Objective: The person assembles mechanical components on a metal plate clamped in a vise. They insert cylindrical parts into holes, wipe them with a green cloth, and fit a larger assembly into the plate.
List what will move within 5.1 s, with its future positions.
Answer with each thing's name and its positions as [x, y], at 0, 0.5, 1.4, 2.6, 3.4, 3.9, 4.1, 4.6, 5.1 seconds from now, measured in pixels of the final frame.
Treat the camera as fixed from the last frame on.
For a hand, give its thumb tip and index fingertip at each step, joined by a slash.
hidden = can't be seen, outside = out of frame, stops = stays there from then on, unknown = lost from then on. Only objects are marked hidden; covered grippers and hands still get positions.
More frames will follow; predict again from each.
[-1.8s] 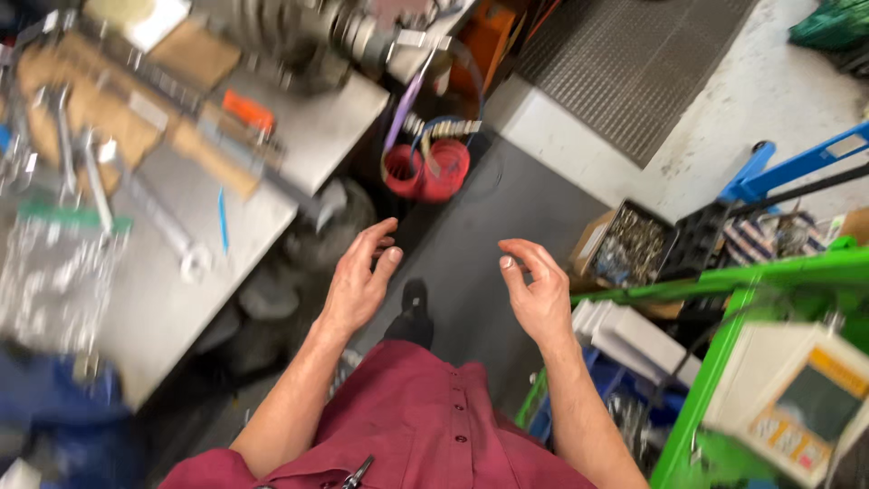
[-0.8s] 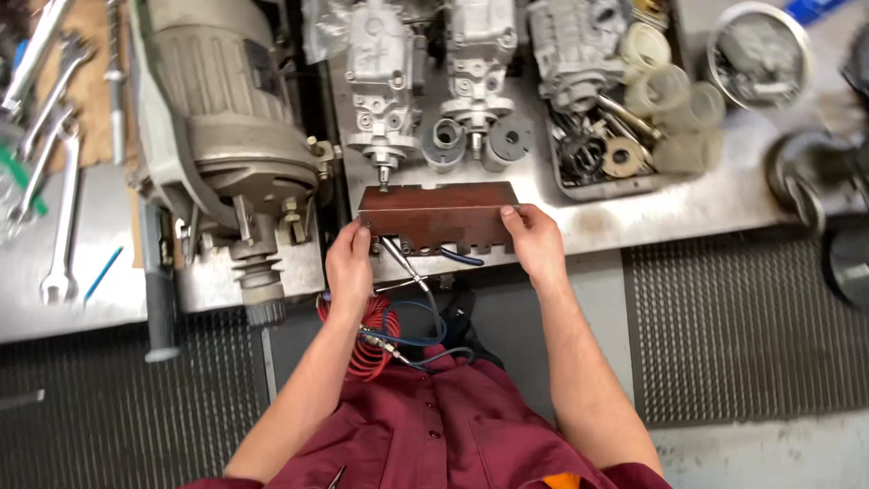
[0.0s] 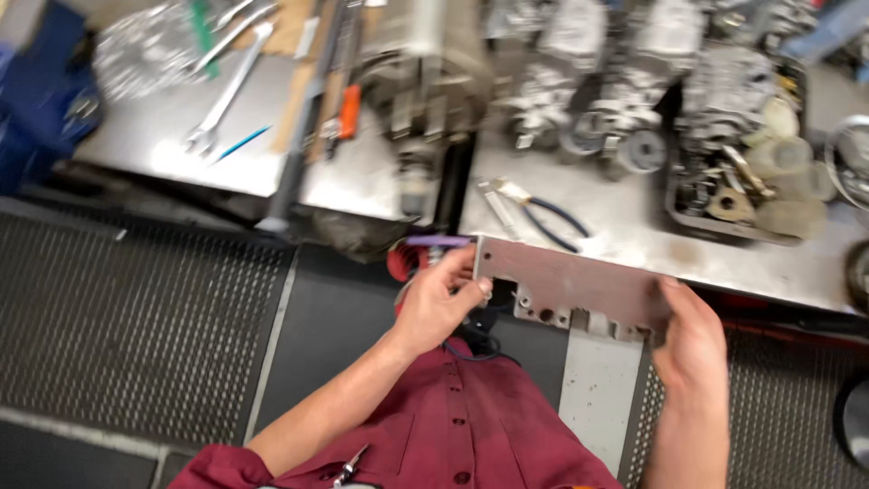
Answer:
notched reddish metal plate: [570, 285] [243, 336] outside outside outside outside stops
steel vise handle: hidden hidden hidden [23, 213] [31, 211] outside [7, 209] outside outside
left hand: [486, 280]/[491, 250] [104, 385]/[124, 352] outside outside outside [2, 215]/[35, 208] [34, 228]/[60, 221] outside/[25, 203] outside
right hand: [660, 284]/[659, 275] [337, 289]/[339, 285] outside [66, 188]/[95, 185] [30, 220]/[39, 231] [3, 212]/[18, 212] outside/[26, 232] outside [72, 217]/[72, 217]

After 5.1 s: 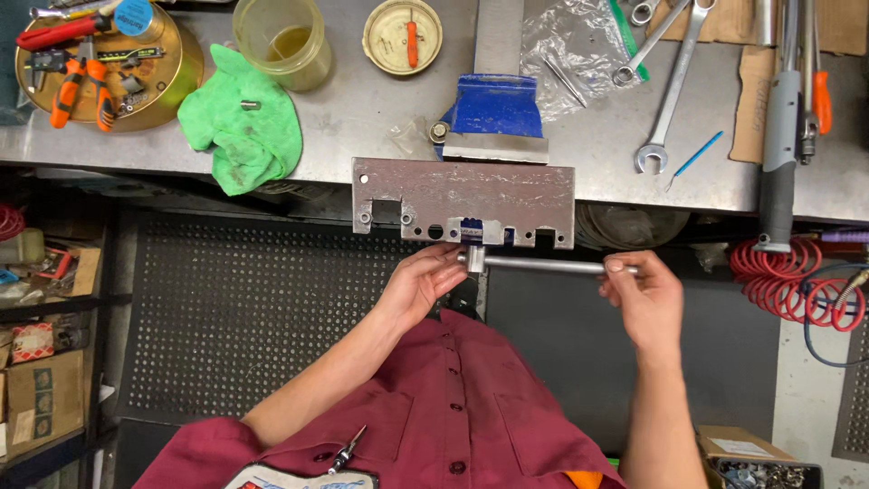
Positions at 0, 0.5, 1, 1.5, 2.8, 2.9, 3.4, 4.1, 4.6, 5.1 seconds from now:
steel vise handle: [546, 265] [438, 253] [541, 261] [481, 262] [464, 253] [454, 249] [439, 251] [525, 264] [434, 251] [526, 256]
left hand: [444, 259]/[453, 244] [397, 240]/[388, 252] [468, 260]/[462, 263] [463, 270]/[459, 251] [431, 244]/[427, 232] [423, 241]/[422, 232] [394, 226]/[411, 239] [458, 274]/[469, 253] [399, 241]/[398, 252] [444, 241]/[461, 257]
right hand: [614, 262]/[611, 261] [409, 298]/[418, 253] [598, 257]/[596, 245] [458, 270]/[457, 264] [464, 247]/[444, 248] [452, 249]/[437, 253] [524, 258]/[520, 257] [578, 287]/[594, 247] [469, 273]/[473, 248] [593, 251]/[588, 250]

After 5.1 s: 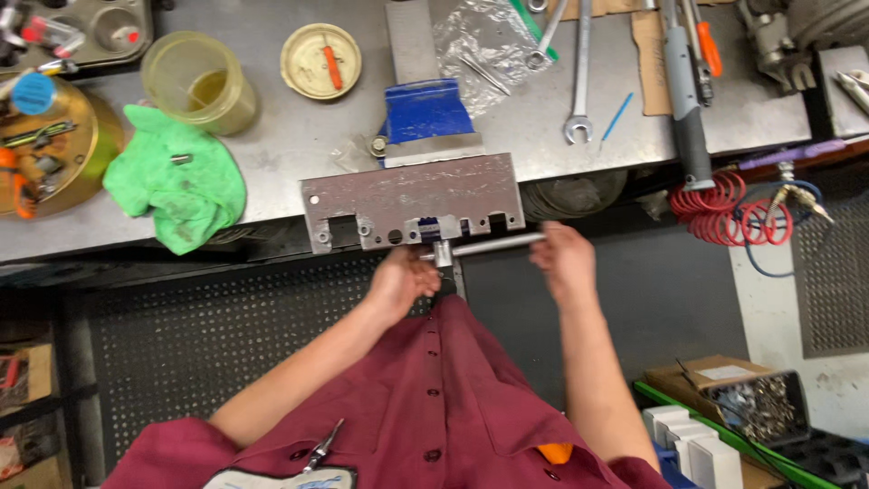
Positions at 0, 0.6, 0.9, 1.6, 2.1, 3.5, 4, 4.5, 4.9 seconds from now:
steel vise handle: [489, 246] [444, 254] [392, 261] [482, 252] [456, 253] [412, 257] [467, 248] [423, 254] [368, 262]
left hand: [410, 250]/[430, 261] [408, 256]/[415, 250] [348, 266]/[340, 270] [406, 255]/[419, 254] [405, 270]/[407, 258] [388, 272]/[375, 263] [413, 245]/[424, 261] [394, 281]/[390, 248] [338, 280]/[324, 292]
right hand: [549, 227]/[544, 227] [408, 292]/[412, 260] [443, 273]/[446, 242] [534, 239]/[531, 239] [459, 259]/[457, 249] [388, 276]/[384, 263] [517, 237]/[518, 233] [418, 267]/[409, 262] [459, 268]/[461, 239]

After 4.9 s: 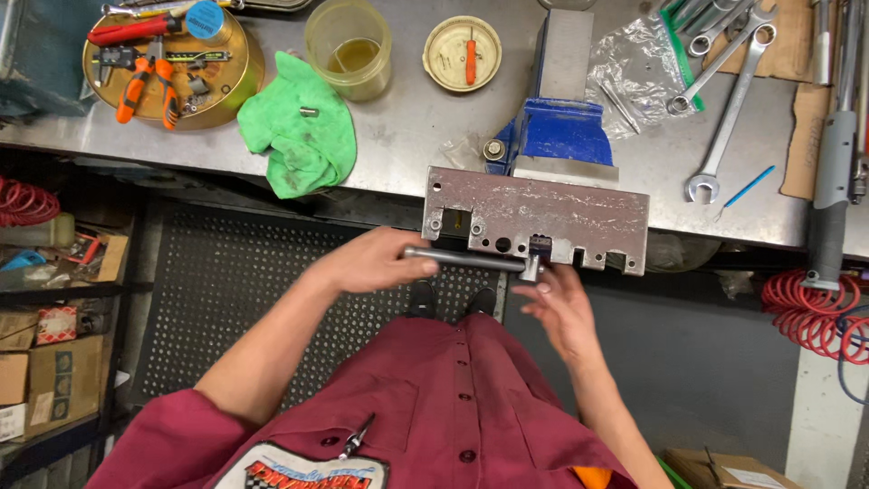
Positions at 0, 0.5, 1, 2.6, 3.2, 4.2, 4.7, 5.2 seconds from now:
steel vise handle: [468, 259] [519, 270] [530, 269] [526, 269] [527, 276] [497, 269] [474, 264] [481, 262]
left hand: [438, 268]/[418, 275] [503, 321]/[513, 310] [463, 279]/[468, 258] [413, 187]/[444, 203] [454, 266]/[459, 268] [386, 247]/[405, 255] [405, 260]/[397, 274] [440, 256]/[434, 274]
right hand: [542, 290]/[550, 261] [518, 272]/[528, 261] [541, 275]/[535, 264] [490, 262]/[490, 267] [503, 248]/[508, 257] [477, 245]/[464, 256] [468, 252]/[453, 249] [529, 290]/[589, 292]

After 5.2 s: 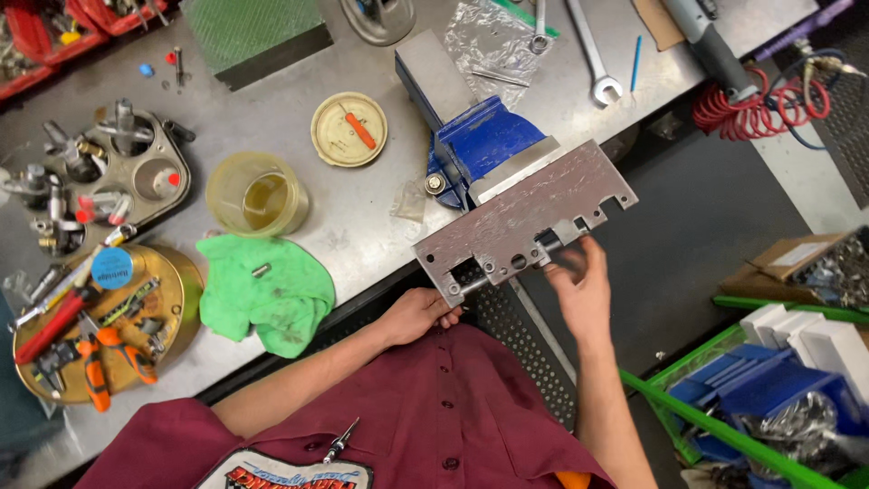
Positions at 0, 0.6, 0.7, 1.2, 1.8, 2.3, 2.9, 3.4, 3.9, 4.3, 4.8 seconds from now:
blue bench vise: [486, 144] [481, 143] [482, 142] [485, 144] [489, 148] [469, 155] [461, 153] [466, 146] [471, 148] [459, 133] [512, 142]
steel vise handle: [489, 278] [551, 242] [551, 243] [582, 231] [586, 232] [541, 248] [531, 254] [535, 252] [528, 257] [528, 244] [539, 213]
left hand: [454, 301]/[461, 318] [493, 288]/[504, 291] [499, 284]/[509, 287] [536, 248]/[537, 246] [550, 237]/[535, 248] [548, 242]/[506, 256] [549, 245]/[519, 261] [559, 255]/[531, 260] [526, 304]/[518, 289] [492, 301]/[490, 292] [446, 346]/[448, 337]
right hand: [543, 271]/[586, 236] [576, 232]/[582, 234] [578, 232]/[586, 229] [614, 225]/[636, 217] [606, 223]/[620, 219] [534, 252]/[535, 253] [531, 252]/[531, 253] [537, 249]/[543, 252] [532, 237]/[539, 237] [534, 226]/[539, 235] [554, 218]/[543, 222]

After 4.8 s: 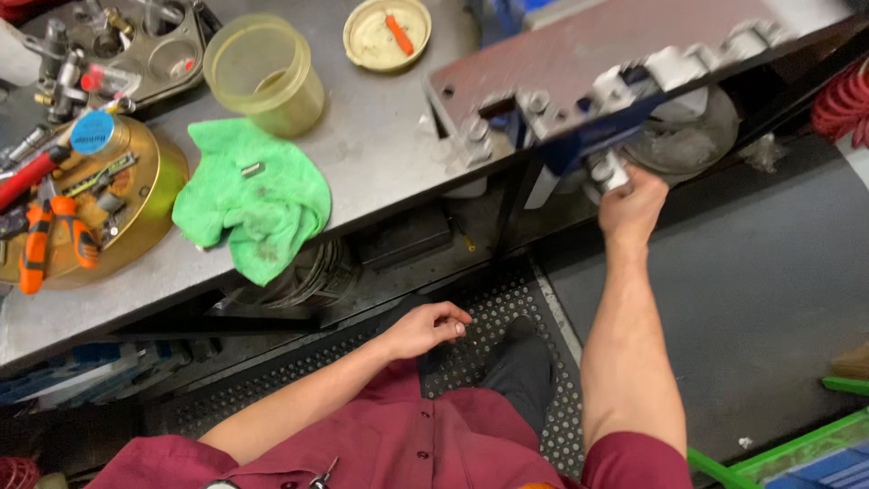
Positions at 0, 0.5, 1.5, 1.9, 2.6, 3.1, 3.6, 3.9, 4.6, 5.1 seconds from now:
steel vise handle: [607, 174] [597, 171] [619, 195] hidden hidden hidden hidden hidden hidden hidden
green cloth: [254, 192] [254, 192] [254, 192] [237, 182] [265, 200] [251, 195] stops
left hand: [462, 328]/[468, 320] [435, 319]/[445, 315] [400, 246]/[407, 243] [223, 213]/[243, 208] [221, 205]/[218, 207] [216, 198]/[191, 162] [229, 213]/[199, 173] [227, 209]/[202, 169] [214, 214]/[209, 182] [86, 196]/[114, 186]
right hand: [628, 180]/[612, 186] [568, 185]/[558, 206] [528, 302]/[530, 299] [283, 224]/[291, 224] [260, 201]/[259, 185] [162, 124]/[160, 111] outside outside outside [58, 37]/[67, 27]

